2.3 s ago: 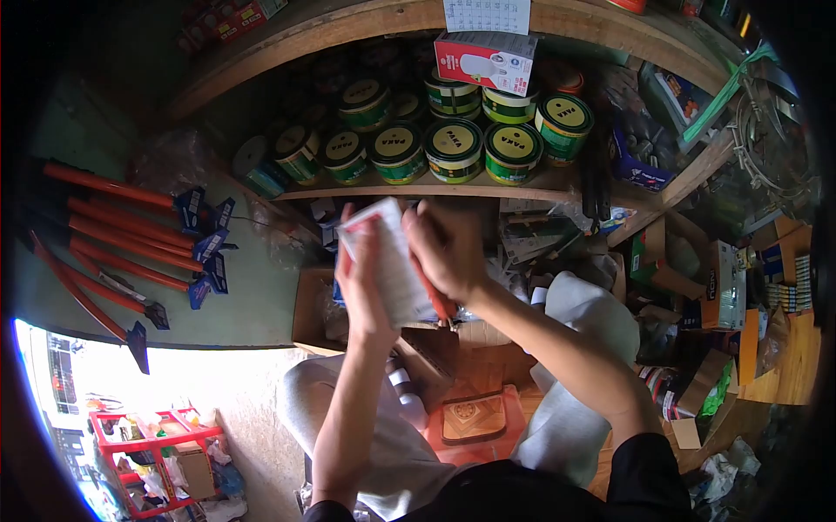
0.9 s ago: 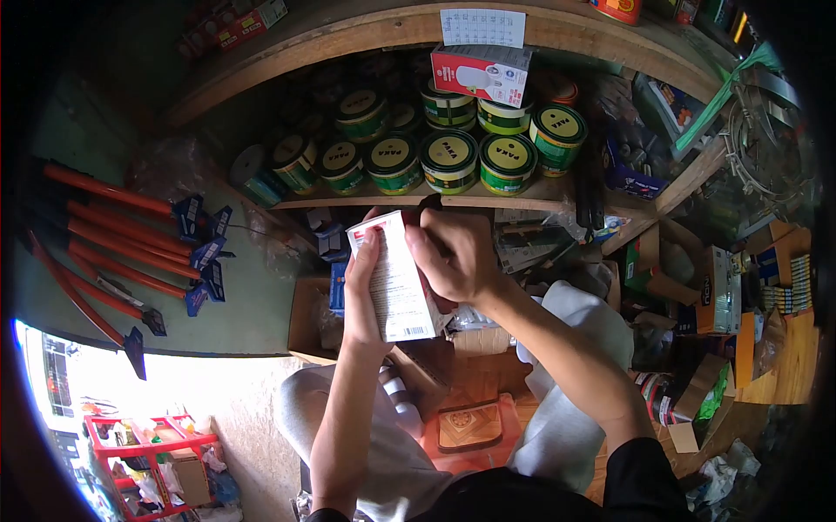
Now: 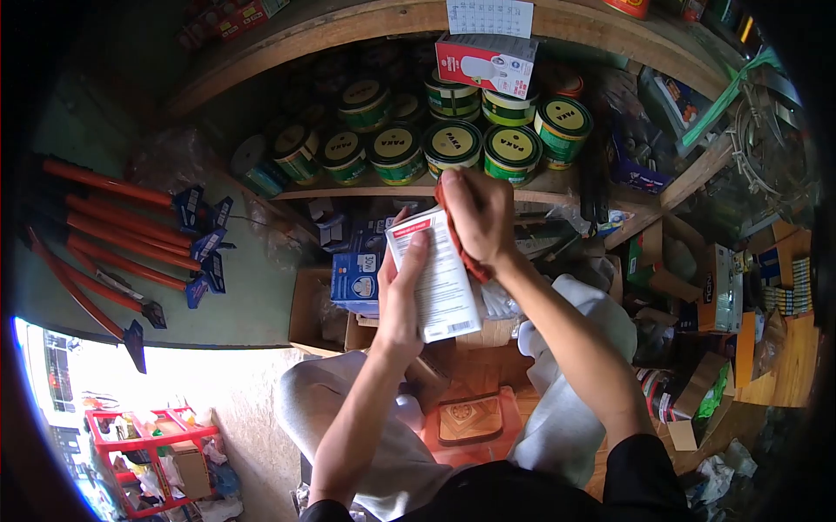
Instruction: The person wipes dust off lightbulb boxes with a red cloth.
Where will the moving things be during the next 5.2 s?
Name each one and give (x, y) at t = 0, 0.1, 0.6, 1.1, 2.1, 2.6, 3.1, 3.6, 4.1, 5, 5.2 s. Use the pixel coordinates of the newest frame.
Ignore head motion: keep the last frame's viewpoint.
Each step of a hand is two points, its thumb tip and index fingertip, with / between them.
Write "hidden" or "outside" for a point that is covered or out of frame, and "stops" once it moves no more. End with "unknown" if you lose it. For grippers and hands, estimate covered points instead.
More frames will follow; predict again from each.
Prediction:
red and white lightbulb box: (434, 274) (422, 273) (384, 252) (371, 240) (375, 244) (413, 267) (411, 273) (399, 262) (418, 257) (406, 252) (420, 262)
red cloth: (464, 245) (450, 257) (453, 281) (427, 286) (425, 314) (444, 248) (429, 260) (426, 270) (479, 258) (454, 287) (454, 282)
left hand: (415, 236)/(409, 220) (403, 230)/(400, 211) (333, 229)/(335, 186) (361, 215)/(353, 201) (348, 215)/(382, 210) (391, 230)/(391, 208) (381, 234)/(408, 225) (374, 219)/(397, 217) (367, 221)/(375, 185) (390, 214)/(401, 203) (402, 220)/(418, 211)
right hand: (445, 174)/(446, 203) (432, 192)/(438, 219) (431, 191)/(425, 219) (409, 206)/(415, 227) (390, 253)/(409, 262) (437, 170)/(440, 195) (405, 193)/(421, 211) (405, 202)/(416, 219) (440, 168)/(422, 202) (426, 208)/(444, 231) (437, 198)/(444, 229)

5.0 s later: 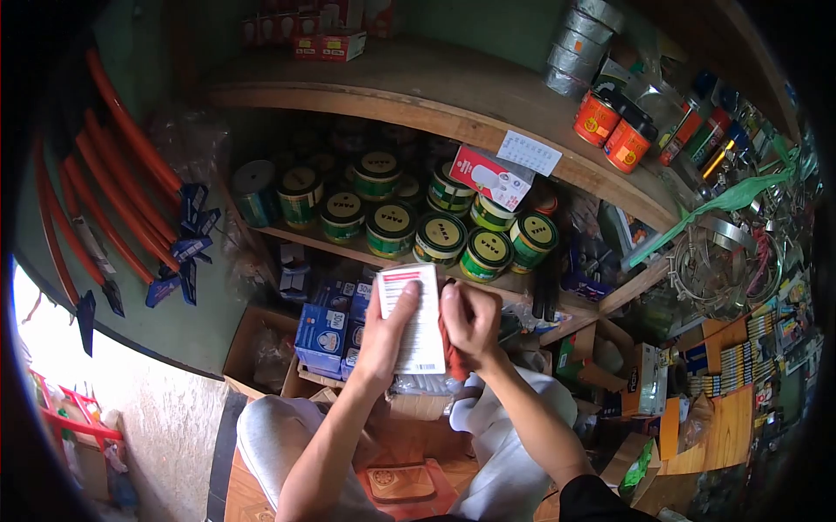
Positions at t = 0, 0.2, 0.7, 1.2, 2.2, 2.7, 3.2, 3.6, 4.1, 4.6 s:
red and white lightbulb box: (413, 318) (420, 329) (424, 330) (394, 311) (398, 312) (398, 297) (428, 331) (412, 331) (380, 288) (407, 310)
red cloth: (453, 352) (453, 349) (457, 325) (439, 361) (447, 342) (428, 350) (465, 312) (453, 342) (437, 329) (446, 344)
left hand: (412, 285)/(414, 277) (417, 291)/(422, 287) (427, 303)/(405, 277) (385, 281)/(395, 276) (384, 280)/(371, 260) (390, 268)/(373, 249) (435, 308)/(419, 280) (409, 294)/(408, 283) (340, 273)/(378, 261) (423, 301)/(410, 280)
right hand: (445, 287)/(450, 308) (456, 282)/(449, 306) (459, 256)/(444, 277) (419, 313)/(428, 324) (437, 273)/(433, 286) (431, 293)/(436, 313) (471, 246)/(459, 274) (444, 275)/(445, 295) (452, 266)/(442, 301) (448, 273)/(446, 296)

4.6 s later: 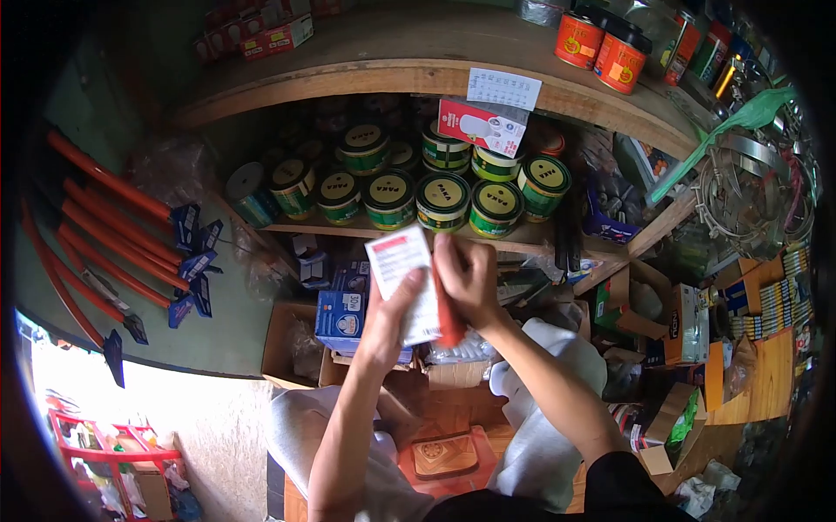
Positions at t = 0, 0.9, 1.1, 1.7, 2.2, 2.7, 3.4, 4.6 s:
red and white lightbulb box: (406, 284) (379, 279) (367, 271) (431, 304) (433, 302) (412, 284) (405, 300) (355, 280)
red cloth: (448, 316) (434, 317) (428, 299) (472, 284) (462, 285) (479, 290) (445, 311) (399, 359)
left hand: (418, 272)/(407, 251) (363, 263)/(368, 252) (337, 263)/(364, 242) (432, 277)/(411, 248) (427, 277)/(414, 264) (367, 272)/(397, 251) (383, 263)/(387, 251) (314, 267)/(341, 253)
right hand: (438, 238)/(443, 263) (404, 259)/(415, 271) (434, 229)/(416, 253) (461, 209)/(459, 242) (445, 219)/(447, 247) (439, 226)/(436, 258) (425, 237)/(429, 260) (381, 319)/(397, 331)

